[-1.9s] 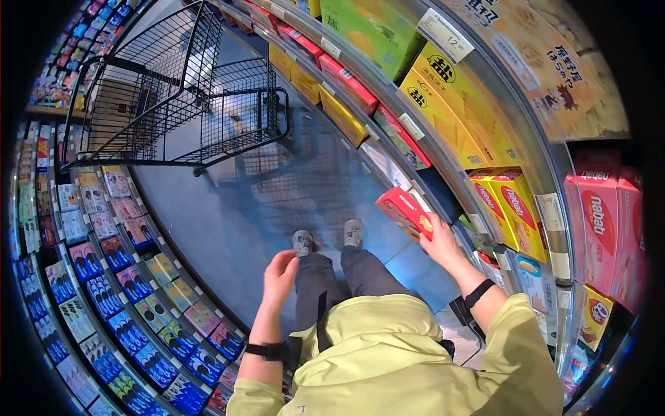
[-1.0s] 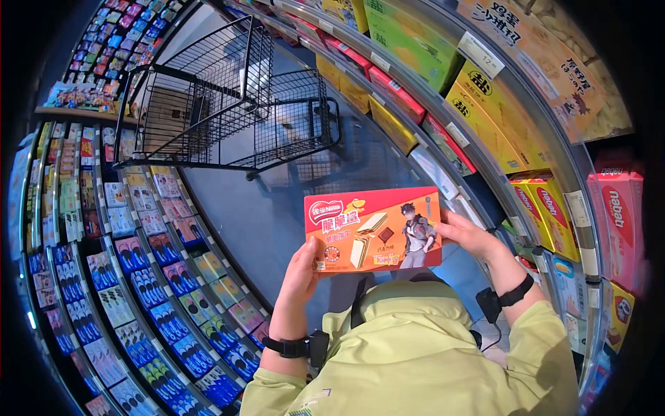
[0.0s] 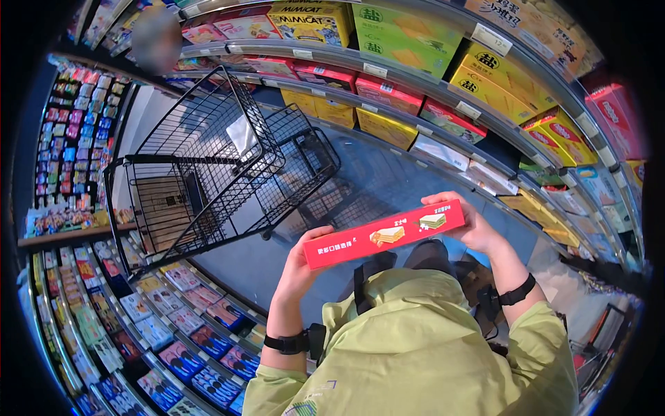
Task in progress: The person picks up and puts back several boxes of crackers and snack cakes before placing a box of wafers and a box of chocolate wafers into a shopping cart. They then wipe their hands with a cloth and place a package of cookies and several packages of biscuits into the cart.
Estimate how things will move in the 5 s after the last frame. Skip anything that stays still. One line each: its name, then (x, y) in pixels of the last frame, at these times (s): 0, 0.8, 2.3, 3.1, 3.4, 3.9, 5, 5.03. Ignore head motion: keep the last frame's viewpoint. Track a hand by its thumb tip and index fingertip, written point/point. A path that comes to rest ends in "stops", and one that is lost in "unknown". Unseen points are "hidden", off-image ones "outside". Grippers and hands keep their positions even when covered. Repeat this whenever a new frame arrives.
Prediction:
red and orange chocolate wafer box: (384, 234) (395, 254) (494, 298) (489, 287) (490, 289) (481, 281) (492, 191) (496, 185)
left hand: (338, 258)/(331, 229) (324, 245)/(352, 248) (470, 304)/(467, 304) (471, 310)/(465, 290) (471, 312)/(464, 293) (462, 301)/(456, 284) (457, 224)/(446, 208) (455, 225)/(445, 210)
right hand: (437, 232)/(431, 202) (456, 236)/(446, 226) (536, 273)/(516, 274) (521, 289)/(522, 258) (524, 289)/(527, 258) (511, 290)/(521, 259) (511, 208)/(515, 192) (513, 203)/(517, 187)

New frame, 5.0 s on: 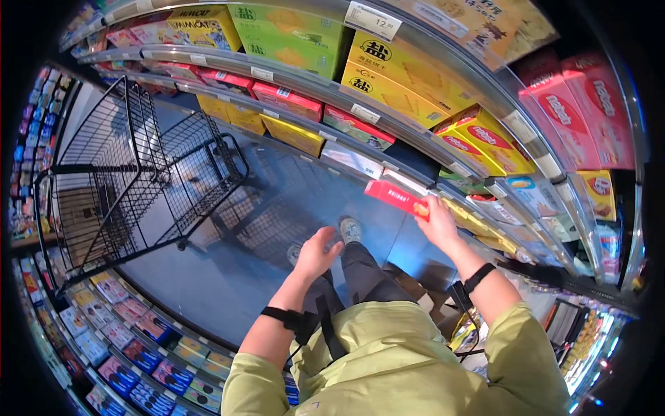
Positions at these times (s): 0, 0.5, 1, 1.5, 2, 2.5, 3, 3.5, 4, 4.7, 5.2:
red and orange chocolate wafer box: (398, 199) (409, 161) (408, 161) (408, 159) (420, 161) stops
left hand: (340, 246)/(330, 229) (330, 269)/(324, 262) (338, 268)/(332, 264) (340, 268)/(335, 264) (341, 269)/(338, 264) (304, 295)/(304, 296) (312, 314)/(310, 312) (322, 333)/(319, 331) (326, 338)/(325, 337) (328, 333)/(327, 334) (309, 313)/(311, 319)
right hand: (418, 219)/(424, 201) (423, 178)/(429, 165) (424, 176)/(429, 163) (423, 167)/(428, 156) (424, 197)/(427, 177) (345, 309)/(351, 295) (332, 334)/(338, 319) (341, 348)/(343, 334) (342, 352)/(343, 340) (351, 342)/(352, 332) (364, 317)/(366, 309)

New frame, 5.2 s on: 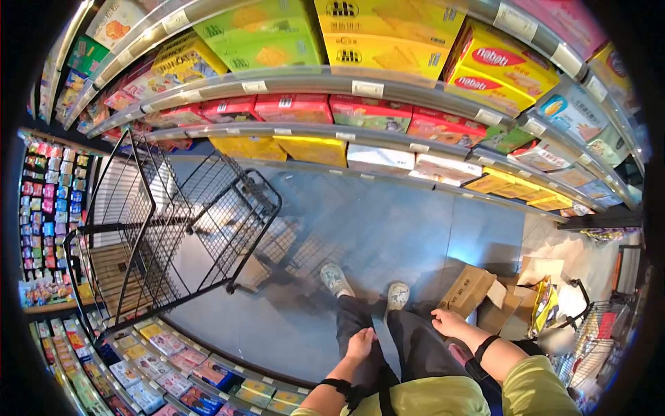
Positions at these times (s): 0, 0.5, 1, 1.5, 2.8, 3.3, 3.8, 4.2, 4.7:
left hand: (371, 329)/(374, 336) (313, 303)/(317, 317) (299, 302)/(301, 312) (291, 303)/(294, 307) (332, 291)/(329, 296) (320, 312)/(314, 316) (344, 312)/(338, 316) (341, 312)/(335, 321) (348, 337)/(340, 342)
right hand: (433, 320)/(434, 311) (407, 298)/(410, 294) (378, 289)/(381, 285) (382, 300)/(385, 295) (462, 374)/(463, 368) (473, 373)/(471, 368) (475, 379)/(473, 374) (474, 381)/(472, 376) (478, 375)/(477, 370)

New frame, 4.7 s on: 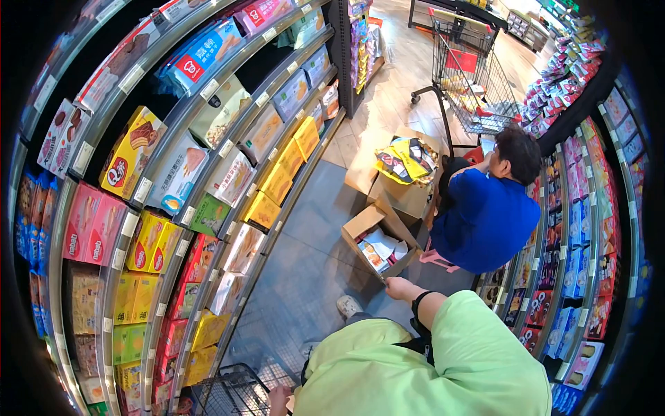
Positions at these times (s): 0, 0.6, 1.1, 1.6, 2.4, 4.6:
left hand: (282, 384)/(287, 389) (281, 386)/(286, 387) (285, 388)/(289, 388) (285, 387)/(289, 388) (286, 387)/(290, 387) (267, 401)/(269, 399)
right hand: (388, 290)/(388, 286) (383, 288)/(384, 285) (382, 287)/(383, 284) (381, 288)/(381, 286) (383, 288)/(383, 285) (287, 256)/(288, 252)

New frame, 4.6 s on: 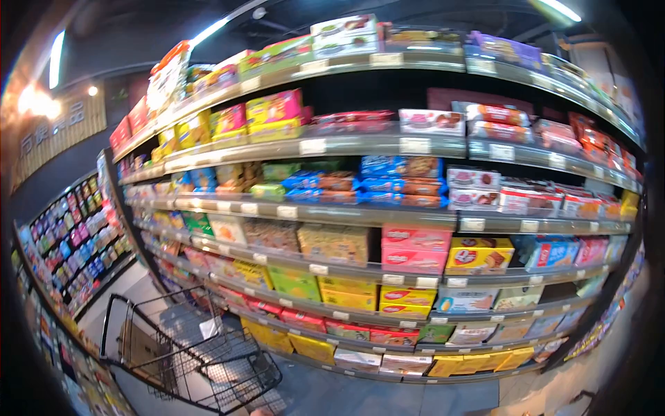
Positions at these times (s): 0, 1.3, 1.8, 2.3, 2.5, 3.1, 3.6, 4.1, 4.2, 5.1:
dark red cookie packages: (351, 122) (351, 122) (351, 122) (351, 122) (351, 122) (351, 122) (351, 122) (353, 121) (353, 121) (333, 111)
left hand: outside (217, 342)/(217, 349) unknown
right hand: (442, 411)/(442, 409) (392, 395)/(395, 393) unknown

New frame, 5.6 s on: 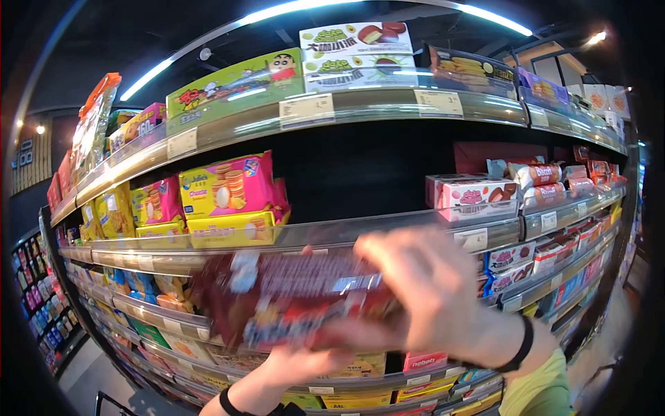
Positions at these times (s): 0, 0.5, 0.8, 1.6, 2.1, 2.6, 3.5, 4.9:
dark red cookie packages: (301, 298) (257, 392) outside outside outside hidden hidden hidden
white and pink snack cake boxes: (476, 198) (476, 198) (476, 198) (476, 198) (476, 198) (476, 198) (476, 198) (478, 172)
left hand: (352, 355)/(325, 279) (282, 412)/(272, 387) outside outside outside unknown
right hand: (332, 316)/(378, 250) (279, 406)/(285, 369) outside/(238, 404) outside outside unknown

